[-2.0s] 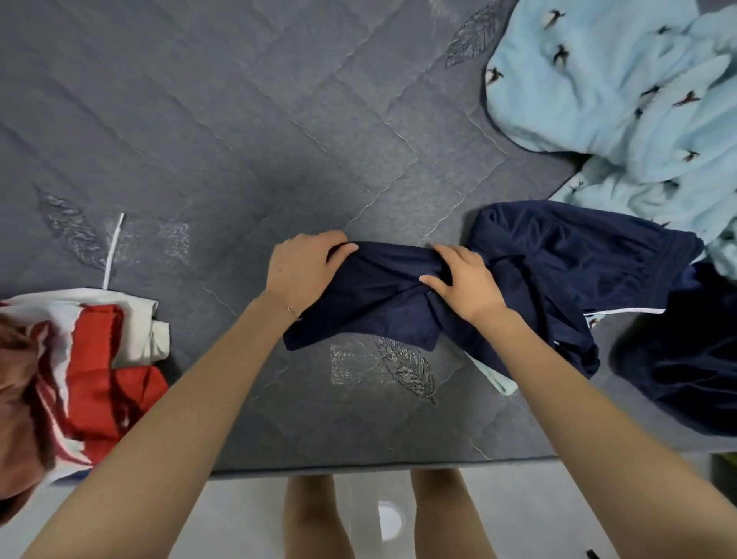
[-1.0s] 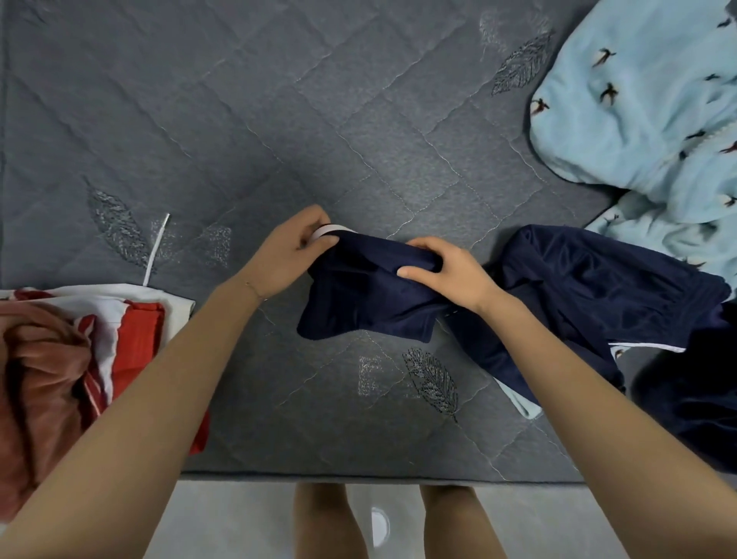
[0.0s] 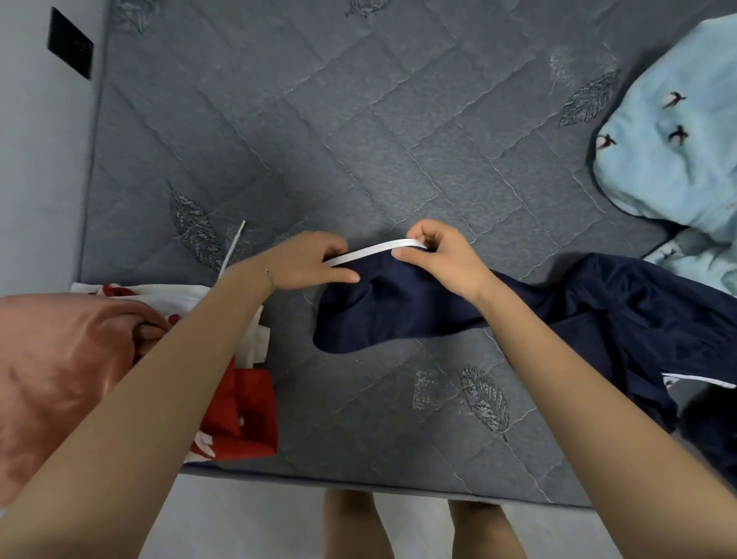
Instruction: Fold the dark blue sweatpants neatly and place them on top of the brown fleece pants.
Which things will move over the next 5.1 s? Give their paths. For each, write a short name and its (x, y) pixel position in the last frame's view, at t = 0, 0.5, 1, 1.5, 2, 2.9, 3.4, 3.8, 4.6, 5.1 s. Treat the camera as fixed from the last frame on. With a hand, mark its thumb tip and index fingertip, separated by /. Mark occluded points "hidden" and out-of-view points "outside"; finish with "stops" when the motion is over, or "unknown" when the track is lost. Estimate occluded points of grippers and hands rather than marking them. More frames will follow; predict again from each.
navy sweatpants with white stripe: (547, 305) (506, 293) (479, 281) (487, 281) (492, 288) (535, 300) (502, 294) (504, 281) (515, 254) (528, 243)
left hand: (357, 276)/(337, 272) (266, 216)/(265, 219) (245, 194)/(243, 203) (298, 201)/(294, 171) (433, 255)/(440, 226) (520, 314)/(513, 287) (452, 287)/(452, 289) (467, 280)/(459, 277) (464, 190)/(450, 192) (371, 205)/(365, 205)
right hand: (393, 254)/(408, 253) (390, 227)/(410, 233) (376, 222)/(379, 221) (392, 220)/(400, 204) (489, 263)/(503, 242) (583, 295)/(592, 300) (537, 294)/(541, 275) (555, 258)/(563, 264) (555, 217)/(559, 222) (455, 218)/(462, 199)

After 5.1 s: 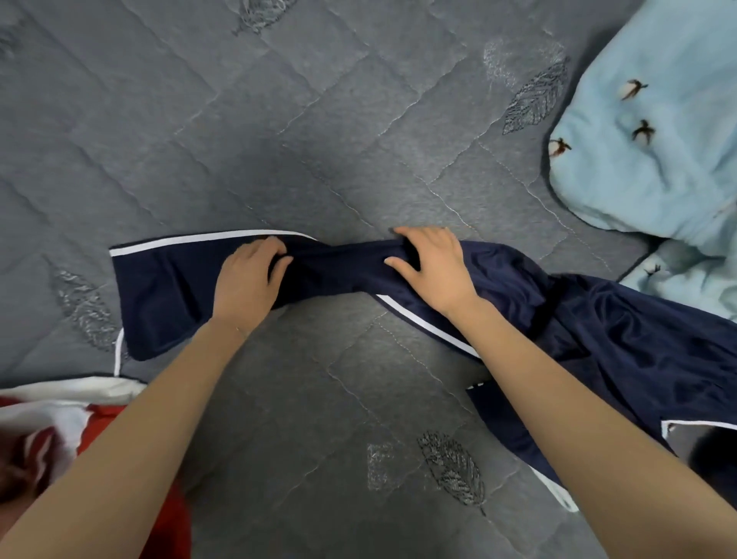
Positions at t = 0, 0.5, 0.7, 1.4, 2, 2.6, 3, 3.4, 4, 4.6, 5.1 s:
navy sweatpants with white stripe: (478, 282) (440, 293) (444, 291) (427, 308) (406, 295) (461, 300) (451, 297) (439, 287) (482, 309) (457, 338) (425, 300)
left hand: (286, 258)/(279, 257) (274, 274)/(260, 271) (215, 296)/(210, 293) (144, 247)/(133, 260) (234, 272)/(240, 240) (305, 282)/(299, 241) (336, 279)/(323, 235) (464, 361)/(456, 313) (558, 391)/(532, 359) (405, 319)/(403, 328) (217, 273)/(218, 274)
right hand: (389, 260)/(398, 235) (325, 257)/(346, 266) (334, 248)/(353, 262) (324, 243)/(341, 258) (310, 261)/(322, 228) (378, 282)/(404, 248) (407, 288)/(433, 247) (501, 354)/(525, 309) (571, 407)/(589, 360) (485, 367)/(489, 366) (365, 302)/(368, 293)

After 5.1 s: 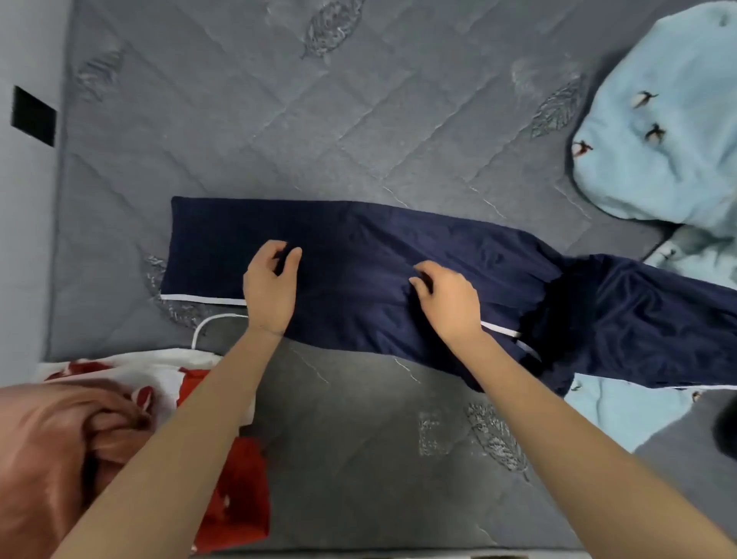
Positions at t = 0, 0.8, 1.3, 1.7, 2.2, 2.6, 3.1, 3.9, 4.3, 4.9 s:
navy sweatpants with white stripe: (472, 271) (428, 274) (424, 270) (418, 269) (460, 277) (471, 282) (519, 292) (583, 301) (507, 290) (405, 272)
left hand: (295, 249)/(294, 251) (179, 222)/(183, 227) (174, 208)/(175, 218) (176, 220)/(159, 217) (340, 239)/(339, 210) (462, 268)/(460, 238) (612, 323)/(608, 288) (697, 321)/(693, 315) (646, 327)/(605, 301) (403, 277)/(394, 269)
right hand: (418, 276)/(418, 270) (327, 216)/(333, 213) (319, 204)/(325, 205) (314, 210)/(322, 196) (399, 243)/(412, 212) (522, 265)/(539, 233) (673, 307)/(693, 276) (707, 317)/outside (609, 289)/(646, 309) (443, 295)/(454, 253)

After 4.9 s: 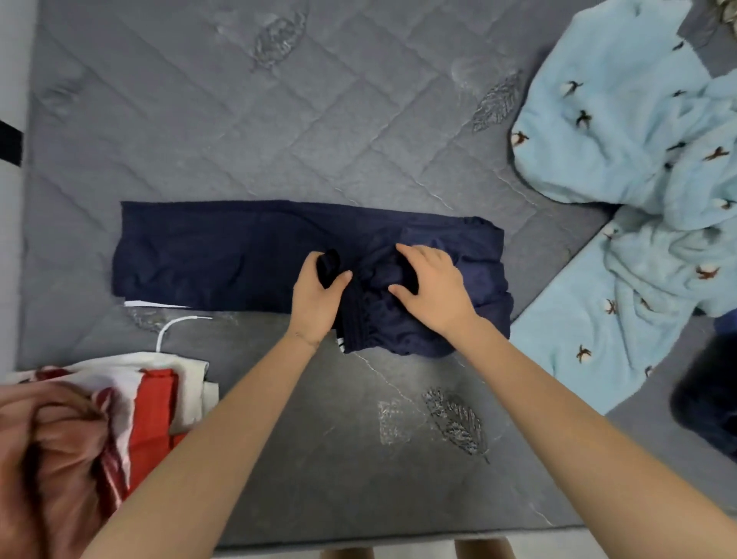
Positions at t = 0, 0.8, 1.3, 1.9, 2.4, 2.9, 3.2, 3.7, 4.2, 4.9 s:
navy sweatpants with white stripe: (351, 265) (261, 255) (256, 257) (259, 254) (264, 254) (392, 273) (412, 276) (422, 273) (420, 273) (357, 271)
left hand: (348, 270)/(340, 262) (163, 216)/(152, 208) (158, 229)/(130, 198) (327, 292)/(335, 266) (371, 306)/(368, 264) (501, 329)/(497, 291) (568, 352)/(547, 321) (545, 356)/(547, 363) (530, 300)/(514, 280) (360, 294)/(353, 264)
right hand: (390, 285)/(400, 245) (262, 268)/(287, 221) (245, 278)/(271, 229) (352, 265)/(377, 233) (391, 255)/(396, 262) (529, 280)/(531, 286) (545, 269)/(559, 287) (553, 240)/(558, 253) (537, 258)/(536, 250) (350, 256)/(363, 238)

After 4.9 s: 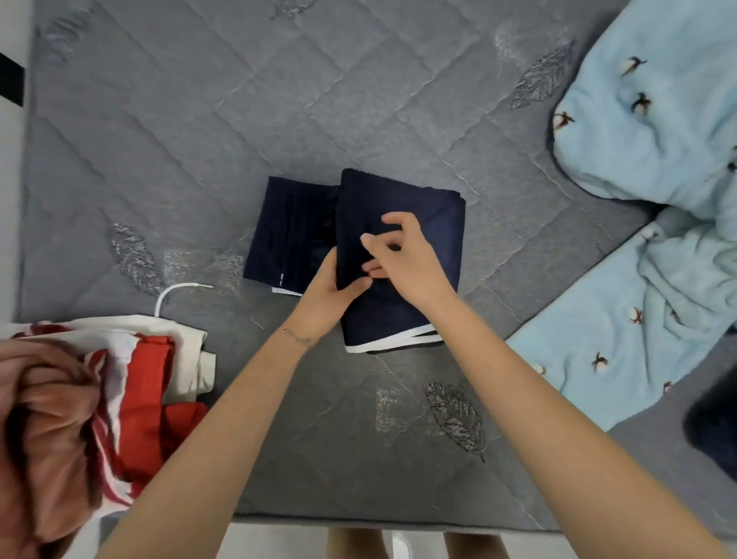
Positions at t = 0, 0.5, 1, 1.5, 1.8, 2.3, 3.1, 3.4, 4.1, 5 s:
navy sweatpants with white stripe: (368, 254) (337, 237) (343, 241) (349, 280) (336, 273) (339, 330) outside outside outside outside
left hand: (370, 279)/(365, 245) (274, 248)/(267, 221) (282, 253)/(259, 246) (288, 238)/(281, 217) (308, 294)/(273, 296) (304, 329)/(319, 322) outside outside outside outside
right hand: (363, 237)/(379, 218) (358, 260)/(376, 228) (387, 228)/(420, 219) (370, 326)/(382, 316) (364, 281)/(428, 239) (357, 312)/(362, 309) outside unknown

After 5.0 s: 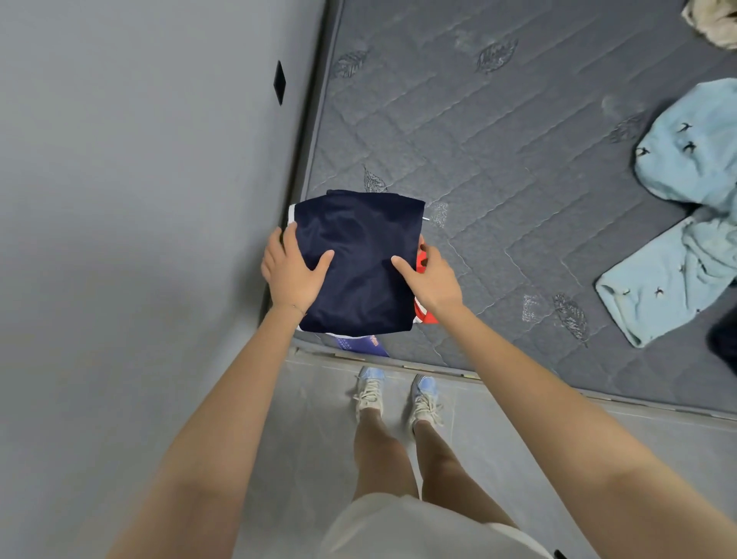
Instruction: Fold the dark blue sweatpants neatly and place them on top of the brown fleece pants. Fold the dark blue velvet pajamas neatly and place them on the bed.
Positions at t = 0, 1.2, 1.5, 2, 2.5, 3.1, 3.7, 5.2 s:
dark blue velvet pajamas: (726, 340) (726, 340) (726, 340) (726, 340) (726, 340) (726, 340) outside outside
left hand: (329, 249)/(292, 226) outside outside outside outside outside outside outside
right hand: (394, 257)/(417, 240) outside outside outside outside outside outside outside

